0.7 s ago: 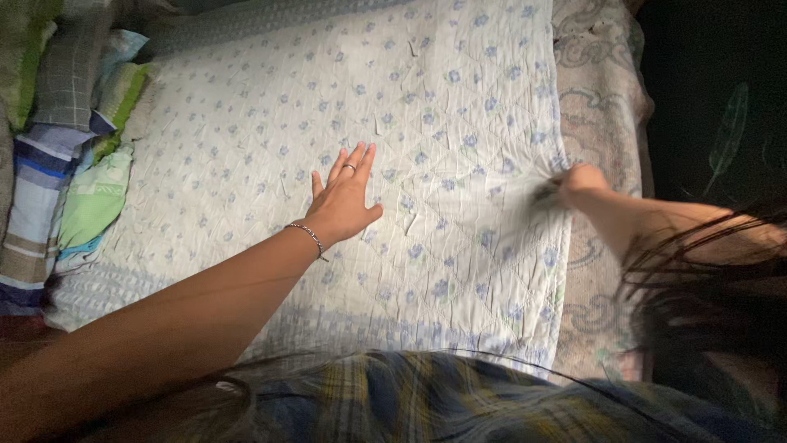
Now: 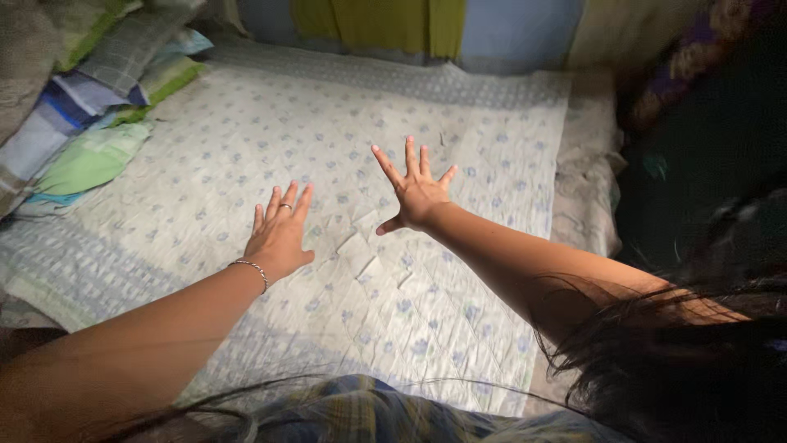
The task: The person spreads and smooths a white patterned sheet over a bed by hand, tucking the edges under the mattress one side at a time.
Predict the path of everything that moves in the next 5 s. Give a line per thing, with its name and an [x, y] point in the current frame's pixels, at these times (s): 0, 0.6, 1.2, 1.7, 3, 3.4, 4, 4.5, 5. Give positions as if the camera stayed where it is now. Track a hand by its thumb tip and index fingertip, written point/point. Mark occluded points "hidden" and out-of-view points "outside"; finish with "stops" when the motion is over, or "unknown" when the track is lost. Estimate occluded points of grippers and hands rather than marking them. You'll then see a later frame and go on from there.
white floral patterned sheet: [326, 203] [326, 203] [326, 203] [326, 203] [326, 203] [326, 203] [326, 203] [326, 203] [307, 231]
left hand: [311, 258]/[310, 185] [195, 260]/[165, 182] [84, 270]/[12, 197] [91, 223]/[46, 154] [349, 129]/[369, 90] [360, 181]/[369, 126] [390, 272]/[410, 218] [409, 329]/[428, 274] [397, 322]/[407, 266]
right hand: [380, 239]/[375, 149] [313, 233]/[258, 147] [198, 228]/[132, 155] [177, 179]/[134, 106] [422, 157]/[439, 135] [451, 233]/[466, 214] [510, 384]/[518, 375] [505, 436]/[505, 437] outside

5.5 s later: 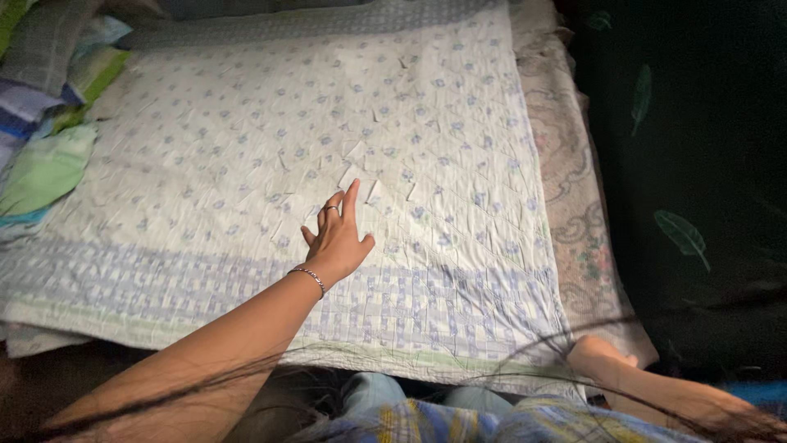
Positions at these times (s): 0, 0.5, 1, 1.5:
white floral patterned sheet: [307, 166] [281, 180] stops
left hand: [371, 241]/[353, 182] [234, 182]/[185, 117] [67, 132]/outside [51, 154]/outside
right hand: [569, 382]/[580, 371] [394, 146]/[387, 86] [224, 91]/[163, 7] outside

